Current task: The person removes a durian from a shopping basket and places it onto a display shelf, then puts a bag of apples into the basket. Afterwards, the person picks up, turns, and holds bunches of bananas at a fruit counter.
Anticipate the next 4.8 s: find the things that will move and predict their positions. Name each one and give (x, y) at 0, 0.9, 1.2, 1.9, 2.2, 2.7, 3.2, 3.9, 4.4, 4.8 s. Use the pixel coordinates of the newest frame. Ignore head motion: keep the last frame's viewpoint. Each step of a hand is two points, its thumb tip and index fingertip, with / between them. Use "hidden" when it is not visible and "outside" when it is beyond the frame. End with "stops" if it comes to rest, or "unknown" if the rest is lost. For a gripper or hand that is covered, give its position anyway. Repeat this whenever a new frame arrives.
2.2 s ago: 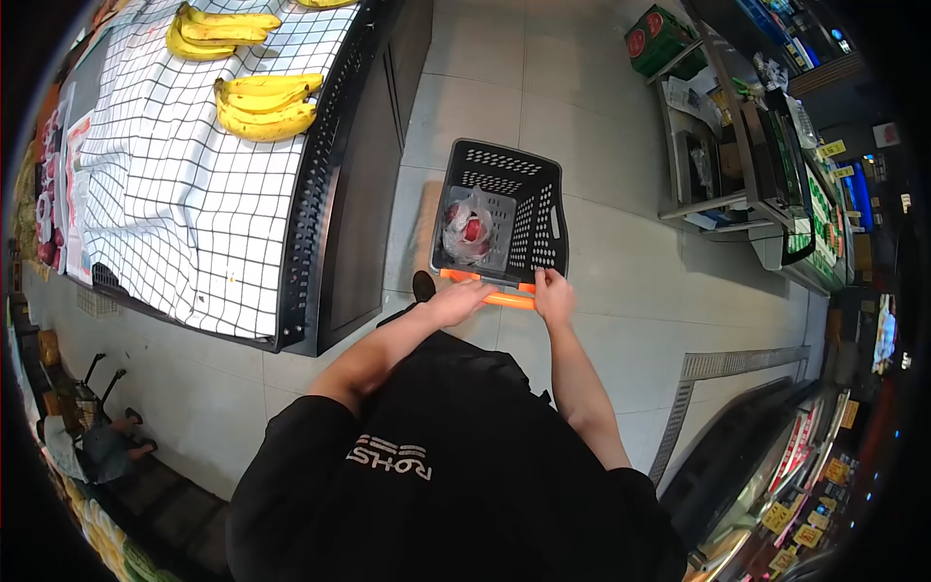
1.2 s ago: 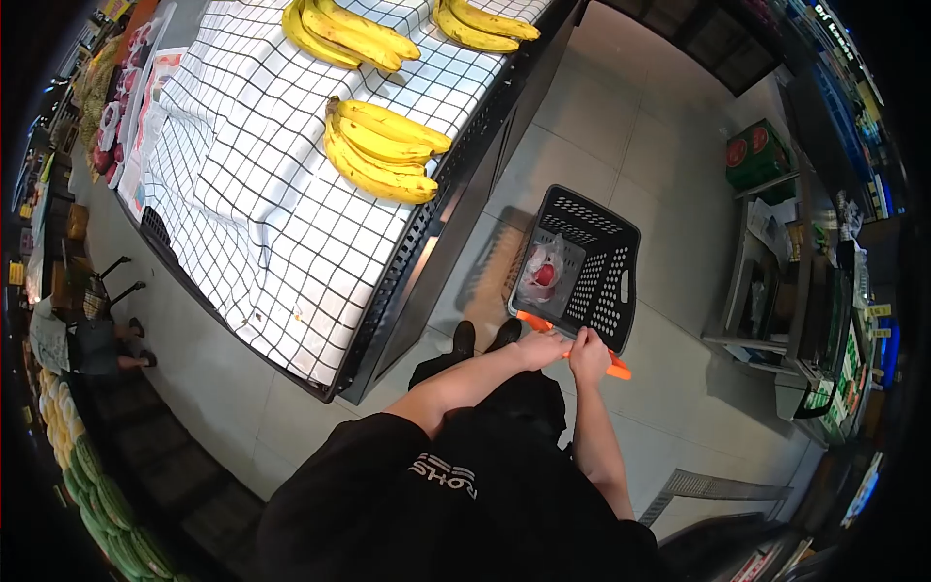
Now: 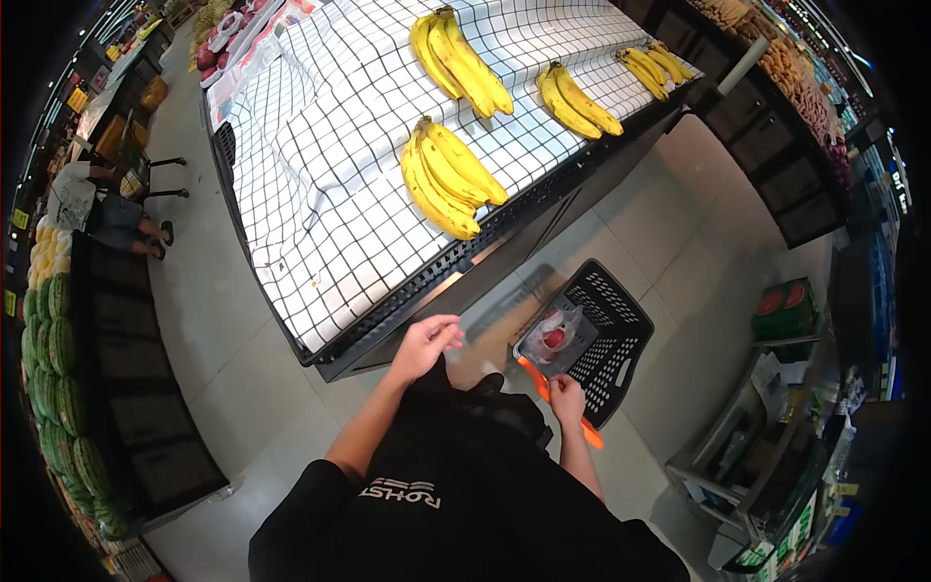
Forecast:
wide bunch of yellow bananas: (449, 178) (443, 179) (436, 182) (418, 231) (410, 255) (400, 275) (407, 303) (403, 413) (347, 391) (263, 348)
left hand: (454, 328)/(460, 321) (438, 191)/(400, 174) (420, 197)/(396, 179) (359, 217)/(368, 188) (353, 239)/(371, 210) (354, 256)/(383, 251) (351, 281)/(380, 265) (336, 415)/(337, 375) (293, 382)/(311, 361) (221, 338)/(238, 322)
right hand: (556, 380)/(558, 380) (450, 176)/(472, 169) (443, 178)/(460, 157) (435, 240)/(465, 213) (425, 265)/(463, 232) (427, 282)/(448, 254) (432, 332)/(462, 291) (437, 436)/(445, 391) (365, 418)/(377, 377) (262, 364)/(278, 336)

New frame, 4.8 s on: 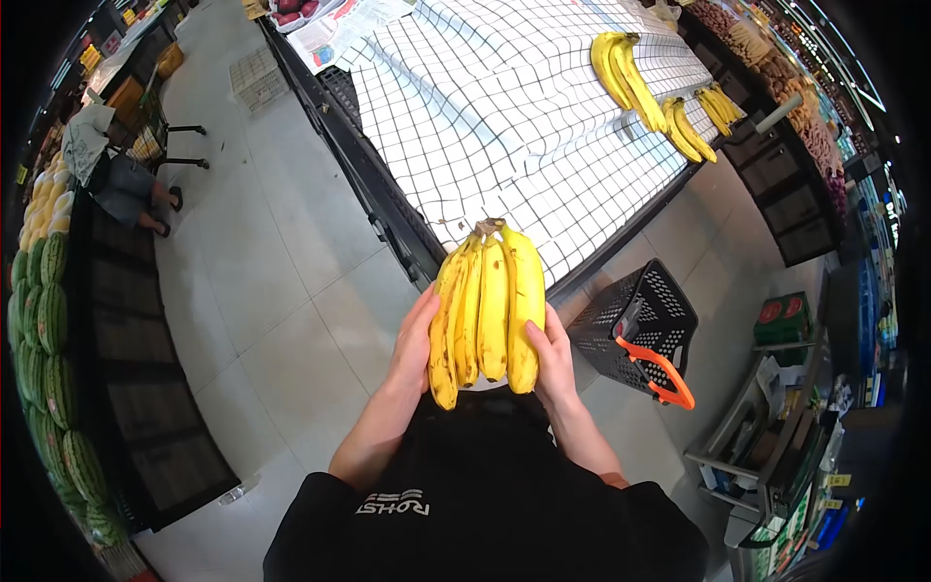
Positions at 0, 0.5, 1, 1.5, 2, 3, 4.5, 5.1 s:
wide bunch of yellow bananas: (487, 310) (359, 280) (387, 184) (415, 144) stops
left hand: (434, 297)/(448, 279) (318, 270)/(337, 258) (354, 158)/(370, 156) (399, 119)/(410, 123) (408, 114)/(418, 117) (408, 116)/(422, 120) (568, 287)/(554, 282) (605, 256)/(596, 250)
right hand: (526, 323)/(527, 294) (385, 278)/(390, 267) (414, 188)/(423, 183) (428, 149)/(442, 151) (433, 147)/(444, 158) (440, 149)/(445, 174) (538, 445)/(531, 445) (611, 349)/(605, 349)

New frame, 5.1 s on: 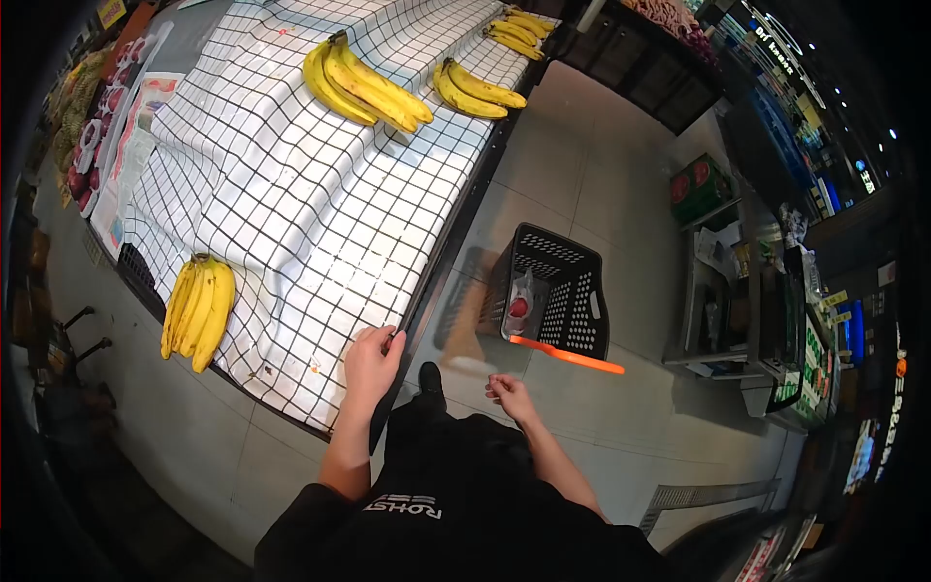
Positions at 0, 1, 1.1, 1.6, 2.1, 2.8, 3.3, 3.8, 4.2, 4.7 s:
long bunch of yellow bananas: (361, 84) (361, 84) (361, 84) (358, 87) (353, 90) (368, 167) (362, 311) (385, 371) (442, 447) (446, 499)
left hand: (401, 336)/(392, 329) (386, 259)/(380, 258) (366, 202)/(355, 194) (354, 95)/(318, 102) (348, 97)/(311, 103) (342, 164)/(312, 170) (315, 302)/(325, 282) (339, 357)/(339, 325) (411, 437)/(412, 406) (411, 513)/(392, 477)
right hand: (490, 380)/(487, 379) (456, 134)/(447, 134) (441, 105)/(435, 104) (373, 69)/(374, 68) (355, 74)/(365, 61) (373, 135)/(383, 119) (363, 286)/(369, 248) (400, 351)/(408, 297) (468, 430)/(473, 386) (468, 478)/(440, 461)

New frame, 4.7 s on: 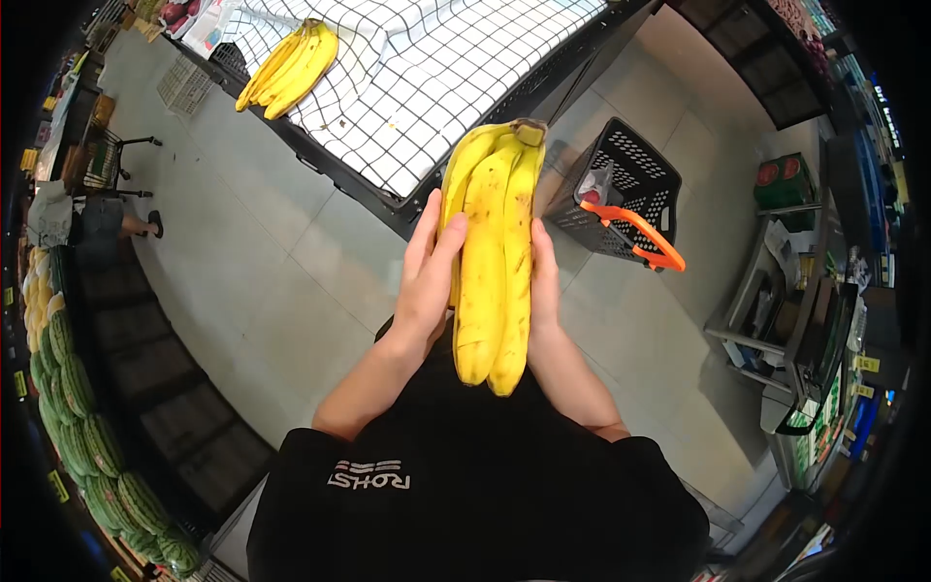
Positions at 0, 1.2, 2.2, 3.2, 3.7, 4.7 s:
long bunch of yellow bananas: (493, 247) (193, 236) (189, 86) outside outside outside
left hand: (455, 215)/(442, 200) (171, 229)/(185, 214) (168, 82)/(189, 70) outside outside outside
right hand: (528, 225)/(501, 205) (195, 215)/(236, 191) (197, 75)/(233, 60) outside outside outside

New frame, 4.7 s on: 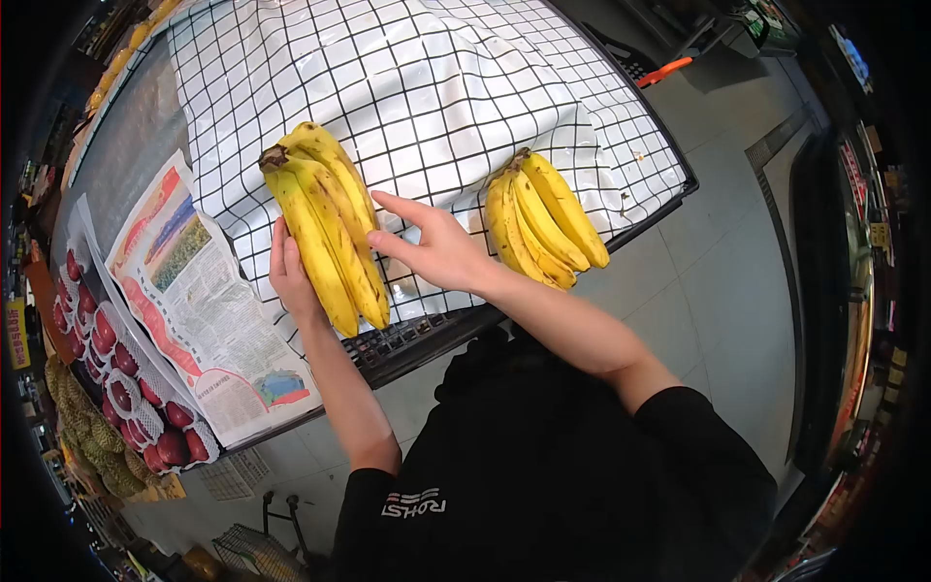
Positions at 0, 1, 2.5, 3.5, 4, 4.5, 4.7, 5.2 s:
black shopping basket with orange handle: (634, 61) (634, 61) (634, 61) (634, 33) (605, 16) (578, 2) (569, 3) outside
left hand: (289, 237)/(286, 218) (714, 283)/(711, 256) (713, 140)/(704, 141) (673, 67)/(664, 58) (644, 40)/(635, 33) (620, 22)/(607, 14) (604, 1)/outside outside
right hand: (373, 240)/(377, 193) (717, 256)/(705, 239) (705, 103)/(697, 104) (674, 49)/(674, 54) (645, 23)/(647, 31) (613, 9)/(614, 16) (607, 4)/(609, 11) outside

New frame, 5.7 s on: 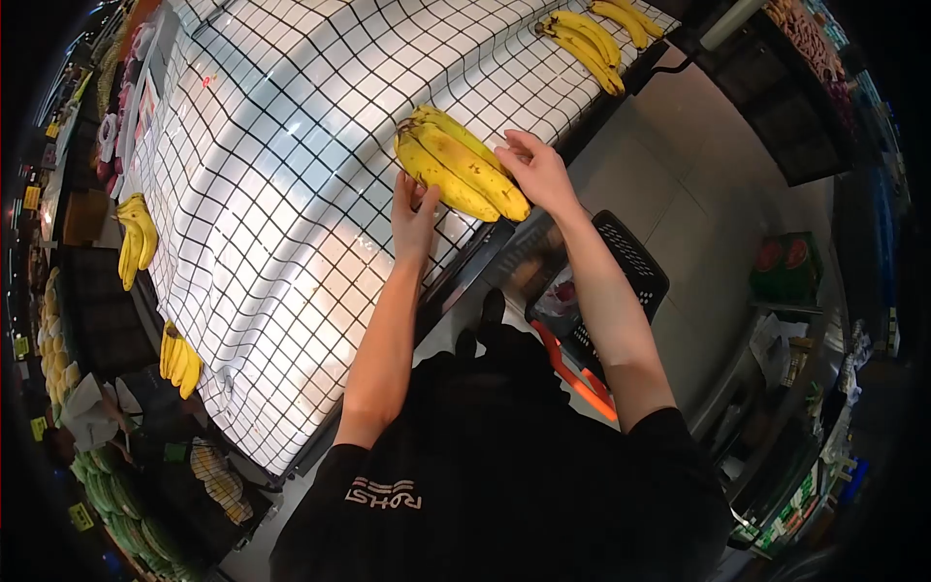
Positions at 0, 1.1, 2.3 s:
small bunch of spotted bananas: (458, 166) (434, 199) (362, 283)
left hand: (435, 187)/(405, 172) (391, 190)/(374, 161) (301, 273)/(335, 248)
right hand: (496, 152)/(509, 135) (448, 167)/(436, 157) (356, 262)/(366, 227)

